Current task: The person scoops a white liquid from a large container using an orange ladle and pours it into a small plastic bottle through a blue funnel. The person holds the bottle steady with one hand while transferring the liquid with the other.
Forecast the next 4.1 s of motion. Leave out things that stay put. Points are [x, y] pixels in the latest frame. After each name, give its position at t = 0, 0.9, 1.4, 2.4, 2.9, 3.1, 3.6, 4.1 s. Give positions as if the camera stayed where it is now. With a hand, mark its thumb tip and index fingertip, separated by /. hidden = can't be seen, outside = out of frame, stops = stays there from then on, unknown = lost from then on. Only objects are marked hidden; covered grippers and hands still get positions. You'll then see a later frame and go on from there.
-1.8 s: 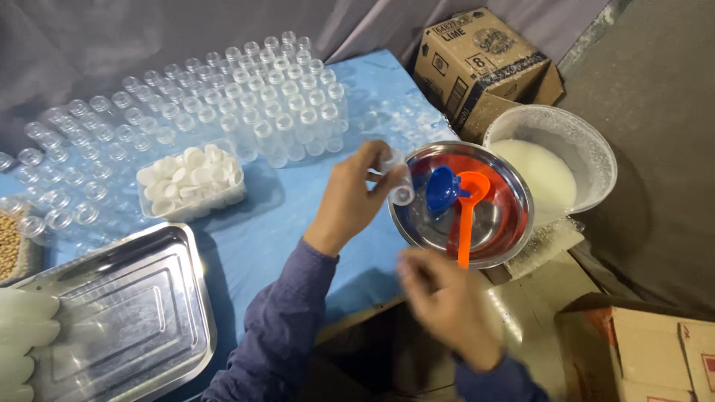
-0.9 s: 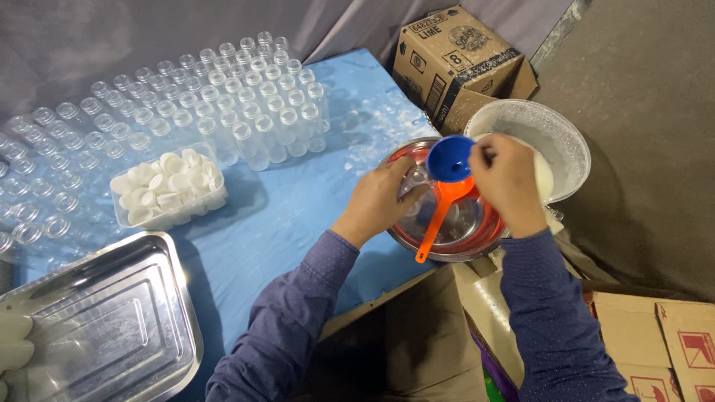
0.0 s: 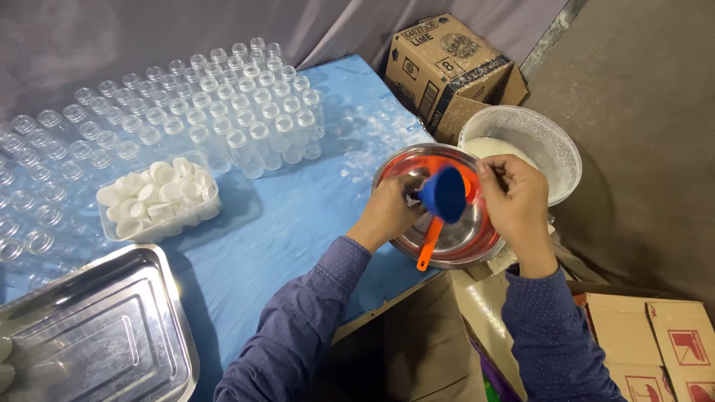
blue funnel: [442, 194] [458, 218] [490, 176] [437, 172] [451, 173] [446, 173] stops
orange ladle: [437, 226] [437, 226] [437, 226] [462, 213] [573, 136] [548, 157] [517, 169] [522, 176]
left hand: [432, 199]/[432, 183] [435, 198]/[427, 184] [435, 201]/[425, 183] [438, 201]/[420, 198] [447, 200]/[425, 204] [448, 201]/[422, 202] stops
right hand: [481, 166]/[477, 166] [469, 213]/[476, 213] [514, 181]/[510, 178] [460, 237]/[466, 223] [590, 166]/[575, 166] [563, 144]/[563, 163] [522, 166]/[517, 167] [512, 175]/[511, 193]

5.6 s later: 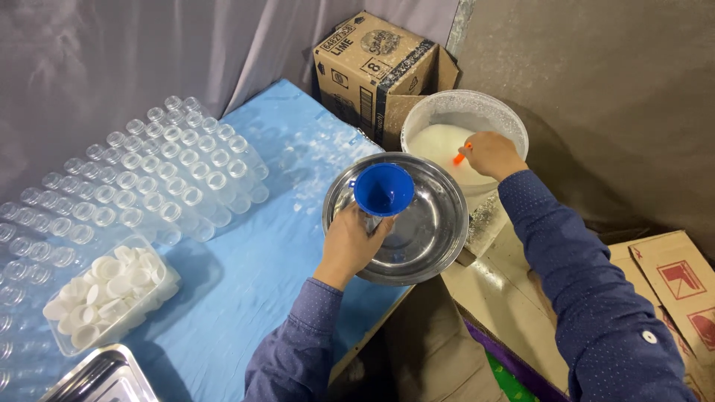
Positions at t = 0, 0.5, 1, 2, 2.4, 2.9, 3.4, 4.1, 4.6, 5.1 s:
orange ladle: [460, 157] [474, 176] [461, 175] [469, 163] [475, 154] [456, 171] [475, 156] [456, 168] [473, 161] [474, 163]
right hand: [463, 151]/[466, 153] [473, 171]/[488, 174] [461, 165]/[476, 167] [471, 157]/[473, 161] [476, 150]/[484, 153] [452, 170]/[458, 180] [476, 146]/[485, 149] [458, 160]/[458, 165] [474, 154]/[485, 155] [478, 150]/[482, 159]

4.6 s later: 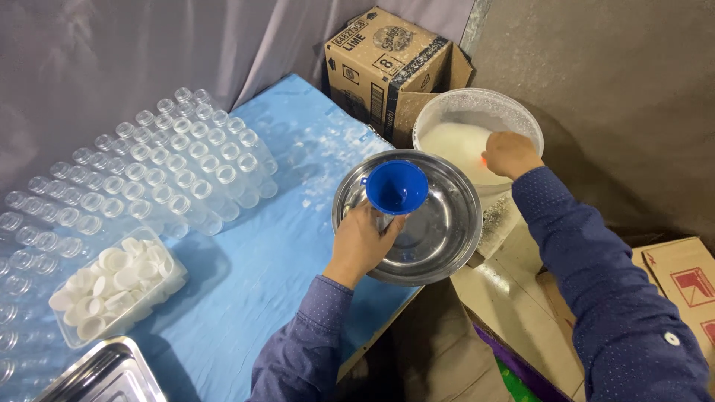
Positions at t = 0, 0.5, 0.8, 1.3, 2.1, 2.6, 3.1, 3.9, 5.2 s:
orange ladle: [484, 161] [485, 163] [478, 152] [486, 155] [476, 140] [484, 138] [484, 140] [488, 134] [477, 169]
right hand: [485, 154]/[496, 154] [491, 149]/[494, 159] [489, 144]/[485, 154] [494, 145]/[494, 157] [490, 144]/[486, 141] [505, 135]/[497, 137] [507, 134]/[501, 136] [513, 133]/[505, 134] [501, 158]/[492, 164]

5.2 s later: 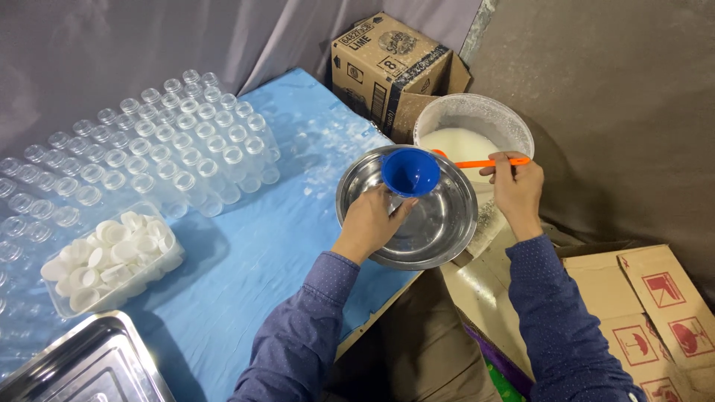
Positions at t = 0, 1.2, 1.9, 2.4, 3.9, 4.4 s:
orange ladle: [475, 164] [534, 136] [472, 177] [472, 186] [463, 177] [458, 173]
right hand: [499, 155]/[489, 161] [605, 135]/[577, 137] [526, 173]/[508, 172] [525, 179]/[507, 177] [511, 172]/[492, 169] [503, 175]/[489, 170]

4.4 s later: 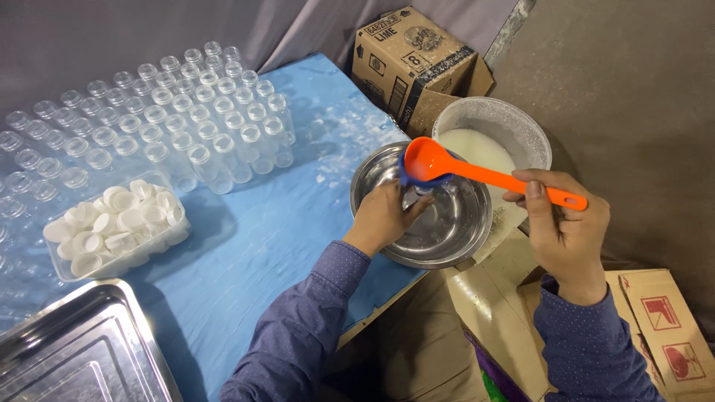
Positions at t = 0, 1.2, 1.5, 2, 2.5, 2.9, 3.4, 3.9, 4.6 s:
blue funnel: [425, 171] [427, 178] [436, 181] [425, 176] [432, 182] [431, 176] [432, 171] stops
orange ladle: [485, 175] [489, 190] [502, 194] [484, 186] [492, 190] [496, 189] [487, 190] [532, 150] [489, 151]
left hand: [431, 200]/[403, 204] [427, 201]/[408, 198] [423, 202]/[414, 195] [427, 202]/[407, 199] [423, 200]/[414, 190] [429, 199]/[412, 189] [429, 198]/[412, 181] [426, 198]/[412, 183] [431, 198]/[409, 187]
right hand: [532, 182]/[517, 176] [539, 195]/[521, 190] [552, 197]/[536, 194] [530, 200]/[515, 192] [535, 217]/[524, 209] [543, 223]/[531, 217] [528, 224]/[520, 216] [579, 170]/[562, 164] [491, 145]/[498, 158]

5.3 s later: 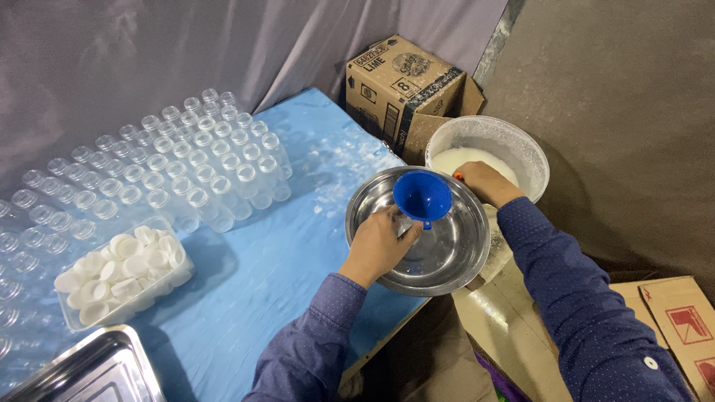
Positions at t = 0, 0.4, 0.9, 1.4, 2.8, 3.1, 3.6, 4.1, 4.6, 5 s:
orange ladle: [458, 176] [458, 171] [480, 182] [483, 190] [484, 186] [495, 170] [495, 158] [493, 157] [483, 174] [522, 198]
right hand: [450, 185]/[456, 190] [458, 168]/[467, 171] [473, 190]/[487, 204] [484, 178]/[496, 186] [484, 172]/[494, 184] [510, 157]/[509, 171] [523, 150]/[514, 159] [527, 151]/[512, 156] [517, 165]/[500, 171] [559, 187]/[539, 193]

